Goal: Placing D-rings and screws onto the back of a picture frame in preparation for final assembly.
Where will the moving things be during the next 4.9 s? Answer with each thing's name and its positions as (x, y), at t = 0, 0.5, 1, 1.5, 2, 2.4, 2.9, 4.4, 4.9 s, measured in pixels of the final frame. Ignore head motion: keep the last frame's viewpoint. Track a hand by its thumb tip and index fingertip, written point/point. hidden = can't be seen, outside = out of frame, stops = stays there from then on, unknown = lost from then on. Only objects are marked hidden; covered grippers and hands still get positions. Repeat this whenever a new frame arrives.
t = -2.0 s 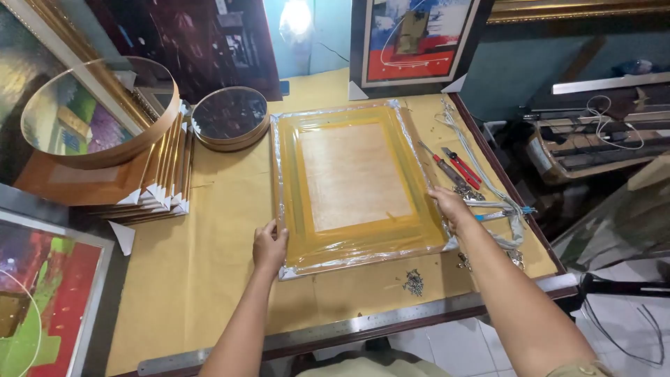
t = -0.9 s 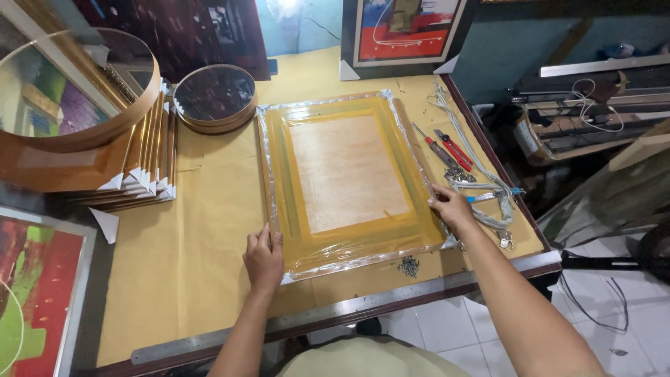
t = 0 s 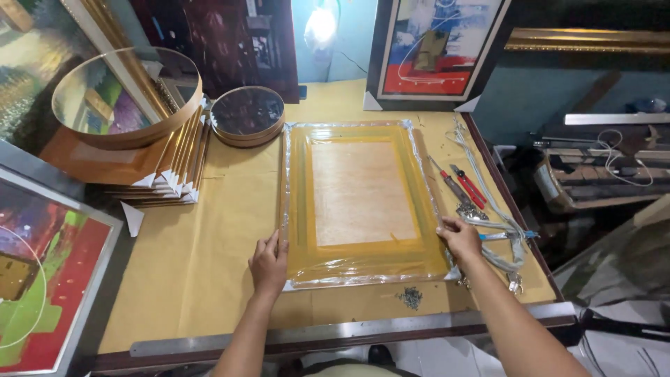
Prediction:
left hand: (285, 239)/(278, 232) (297, 233)/(284, 219) (299, 233)/(283, 216) (304, 231)/(283, 213) (441, 277)/(448, 244) (460, 278)/(466, 255) (468, 245)/(470, 238) (420, 233)/(443, 245) (417, 233)/(443, 246)
right hand: (436, 231)/(442, 221) (436, 216)/(434, 200) (437, 213)/(435, 198) (448, 216)/(450, 197) (489, 267)/(486, 260) (481, 283)/(480, 280) (488, 258)/(486, 254) (489, 244)/(486, 239) (480, 265)/(479, 264)

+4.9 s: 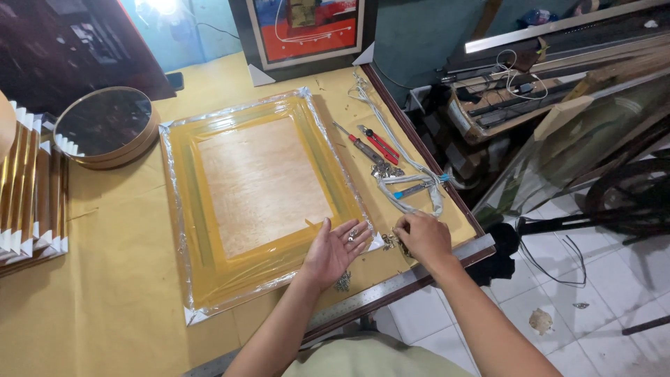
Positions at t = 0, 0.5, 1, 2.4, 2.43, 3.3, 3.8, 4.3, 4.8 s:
small metal D-ring hanger: hidden hidden hidden (293, 210) (293, 210) (294, 211) (268, 208) (267, 215) (269, 215)
small metal D-ring hanger: (351, 238) (350, 238) (353, 235) (277, 209) stops
small metal D-ring hanger: hidden (369, 217) (350, 241) (275, 220) (275, 220) (275, 220) (275, 220) hidden hidden
left hand: (325, 218)/(357, 221) (326, 217)/(357, 220) (325, 218)/(357, 220) (255, 236)/(253, 208) (255, 236)/(253, 209) (263, 235)/(257, 209) (263, 212)/(265, 208) (269, 221)/(268, 218) (270, 220)/(269, 218)
right hand: (395, 231)/(396, 228) (375, 219)/(373, 210) (394, 242)/(394, 238) (287, 218)/(285, 208) (285, 218)/(284, 208) (289, 216)/(293, 212) (271, 206)/(267, 199) (267, 219)/(266, 207) (274, 220)/(270, 209)

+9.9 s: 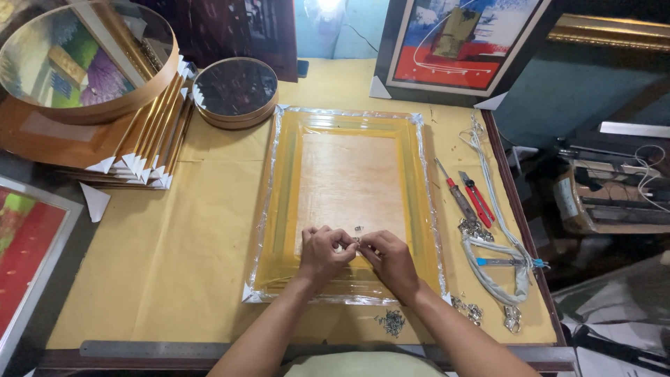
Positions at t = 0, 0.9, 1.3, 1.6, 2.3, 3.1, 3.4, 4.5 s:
left hand: (357, 247)/(353, 247) (355, 250)/(352, 251) (354, 244)/(353, 246) (355, 243)/(353, 246) (355, 237)/(353, 240) (357, 240)/(355, 242) (356, 241)/(354, 242) (347, 238)/(345, 233)
right hand: (358, 246)/(358, 246) (358, 250)/(354, 249) (359, 247)/(354, 247) (357, 247)/(355, 245) (356, 241)/(352, 244) (357, 245)/(355, 237) (361, 244)/(358, 237) (354, 229)/(353, 213)

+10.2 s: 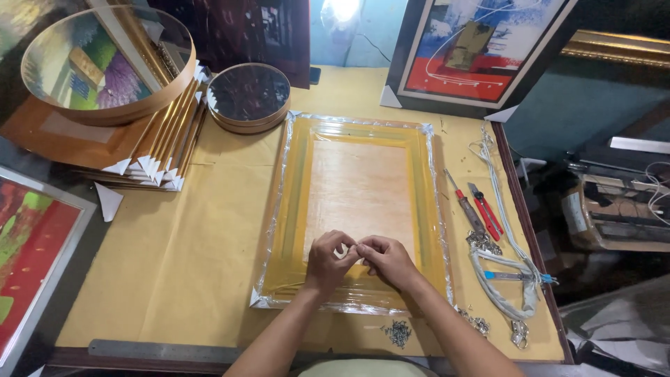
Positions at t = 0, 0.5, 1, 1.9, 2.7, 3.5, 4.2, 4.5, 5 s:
left hand: (357, 249)/(356, 250) (356, 247)/(358, 249) (346, 243)/(349, 240) (351, 244)/(346, 243) (349, 255)/(353, 236) (364, 245)/(353, 236) (361, 252)/(359, 239) (360, 252)/(362, 245) (356, 252)/(358, 244)
right hand: (358, 248)/(354, 247) (360, 256)/(355, 251) (375, 248)/(370, 243) (373, 236)/(380, 241) (379, 228)/(376, 239) (363, 251)/(364, 249) stops

